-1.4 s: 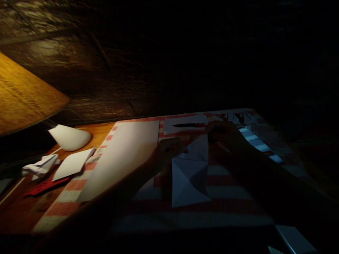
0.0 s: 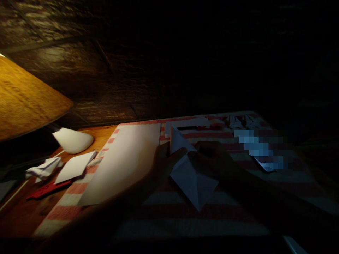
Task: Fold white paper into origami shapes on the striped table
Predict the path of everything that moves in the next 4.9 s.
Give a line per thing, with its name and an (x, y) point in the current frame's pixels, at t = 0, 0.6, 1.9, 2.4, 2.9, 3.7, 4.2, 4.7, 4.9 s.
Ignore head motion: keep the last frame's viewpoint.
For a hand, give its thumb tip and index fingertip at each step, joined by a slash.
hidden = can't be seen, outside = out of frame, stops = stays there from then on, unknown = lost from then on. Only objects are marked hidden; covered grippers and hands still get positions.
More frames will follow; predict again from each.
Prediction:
creased white origami paper: (190, 169) (191, 171) (194, 158) (199, 151) (201, 152) (200, 160) (199, 187) (201, 184) (201, 183)
left hand: (188, 150)/(184, 152) (190, 152)/(184, 152) (185, 146)/(177, 156) (184, 145)/(178, 155) (185, 148)/(179, 158) (178, 145)/(179, 157) (182, 143)/(180, 148) (176, 139)/(180, 145) (174, 137)/(180, 144)
right hand: (189, 153)/(195, 160) (190, 155)/(195, 161) (196, 143)/(202, 150) (202, 137)/(208, 143) (204, 138)/(209, 143) (199, 144)/(208, 150) (190, 165)/(197, 171) (191, 161)/(199, 166) (191, 161)/(200, 166)

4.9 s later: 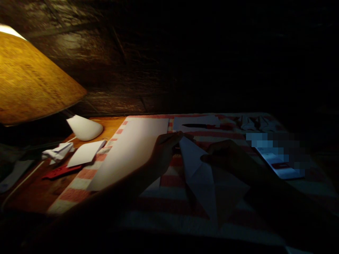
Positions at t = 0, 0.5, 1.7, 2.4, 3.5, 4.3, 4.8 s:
creased white origami paper: (209, 182) (210, 181) (193, 178) (193, 182) (197, 183) (199, 175) (199, 181)
left hand: (185, 132)/(190, 140) (183, 131)/(184, 140) (179, 132)/(176, 145) (182, 130)/(180, 142) (195, 142)/(191, 152) (193, 138)/(187, 148) (197, 143)/(189, 153)
right hand: (200, 158)/(209, 165) (201, 159)/(210, 164) (193, 161)/(200, 169) (192, 164)/(203, 172) (195, 156)/(200, 166) (198, 151)/(201, 162) (198, 152)/(203, 162)

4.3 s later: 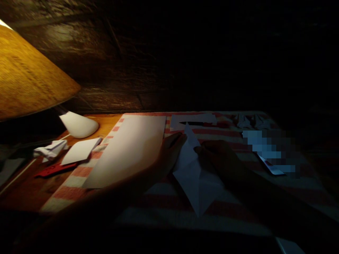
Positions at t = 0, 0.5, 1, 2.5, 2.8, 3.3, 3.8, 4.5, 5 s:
creased white origami paper: (195, 171) (195, 178) (200, 195) (194, 176) (199, 170) (202, 163) (202, 156) (206, 153) (202, 156)
left hand: (189, 135)/(184, 146) (194, 141)/(186, 150) (204, 151)/(197, 158) (188, 138)/(183, 149) (190, 138)/(184, 148) (193, 142)/(184, 153) (193, 143)/(184, 153) (192, 142)/(184, 152) (194, 146)/(185, 153)
right hand: (194, 148)/(198, 159) (194, 149)/(199, 159) (201, 140)/(211, 149) (192, 151)/(201, 159) (195, 144)/(203, 153) (201, 137)/(211, 148) (205, 134)/(213, 144) (210, 131)/(217, 140) (205, 134)/(214, 144)

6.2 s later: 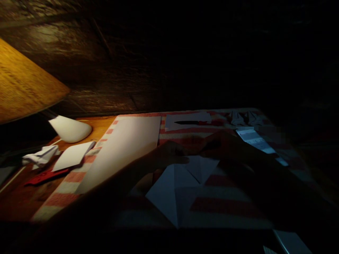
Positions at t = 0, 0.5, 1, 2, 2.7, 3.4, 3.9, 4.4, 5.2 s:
creased white origami paper: (181, 185) (184, 192) (178, 183) (181, 171) (189, 190) (195, 173) (195, 167) (191, 165) (186, 192)
left hand: (191, 163)/(184, 162) (192, 165)/(186, 165) (188, 160)/(179, 160) (187, 150)/(175, 150) (191, 152)/(184, 154) (186, 150)/(178, 151) (182, 149)/(175, 151) (185, 145)/(180, 147) (193, 162)/(187, 164)
right hand: (202, 156)/(198, 154) (192, 162)/(186, 161) (200, 153)/(201, 157) (209, 122)/(211, 132) (193, 142)/(200, 147) (211, 129)/(210, 133) (213, 126)/(214, 130) (206, 127)/(210, 133) (195, 158)/(191, 159)

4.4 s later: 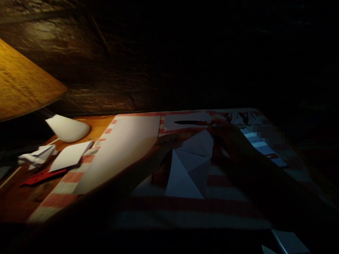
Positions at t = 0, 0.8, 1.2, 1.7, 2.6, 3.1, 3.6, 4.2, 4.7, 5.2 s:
creased white origami paper: (191, 166) (185, 193) (179, 184) (176, 174) (180, 163) (185, 160) (194, 147) (192, 155) (189, 150) (188, 160)
left hand: (185, 145)/(180, 148) (192, 163)/(186, 164) (189, 158)/(182, 159) (183, 150)/(176, 150) (178, 143)/(175, 145) (178, 143)/(175, 145) (180, 137)/(178, 138) (190, 147)/(186, 136) (178, 136)/(178, 135) (184, 140)/(180, 134)
right hand: (206, 127)/(209, 133) (194, 159)/(191, 159) (201, 151)/(199, 155) (207, 139)/(212, 146) (211, 127)/(216, 136) (211, 125)/(217, 133) (208, 139)/(204, 134) (196, 143)/(194, 140) (195, 146)/(193, 144) (191, 148)/(193, 149)

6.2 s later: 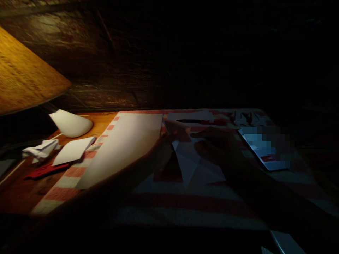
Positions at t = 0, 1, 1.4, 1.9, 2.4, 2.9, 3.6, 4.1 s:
creased white origami paper: (192, 155) (190, 158) (191, 157) (193, 147) (188, 125) (204, 165) (198, 147) (194, 144)
left hand: (179, 127)/(184, 130) (185, 136)/(181, 129) (190, 142)/(184, 133) (185, 140)/(182, 129) (176, 133)/(172, 128) (175, 125)/(190, 132) (182, 134)/(180, 129) (184, 136)/(184, 134)
right hand: (199, 142)/(193, 137) (198, 141)/(200, 136) (198, 143)/(199, 133) (201, 135)/(202, 137) (212, 132)/(212, 124) (216, 131)/(218, 131) (203, 133)/(198, 135) (200, 135)/(199, 142)

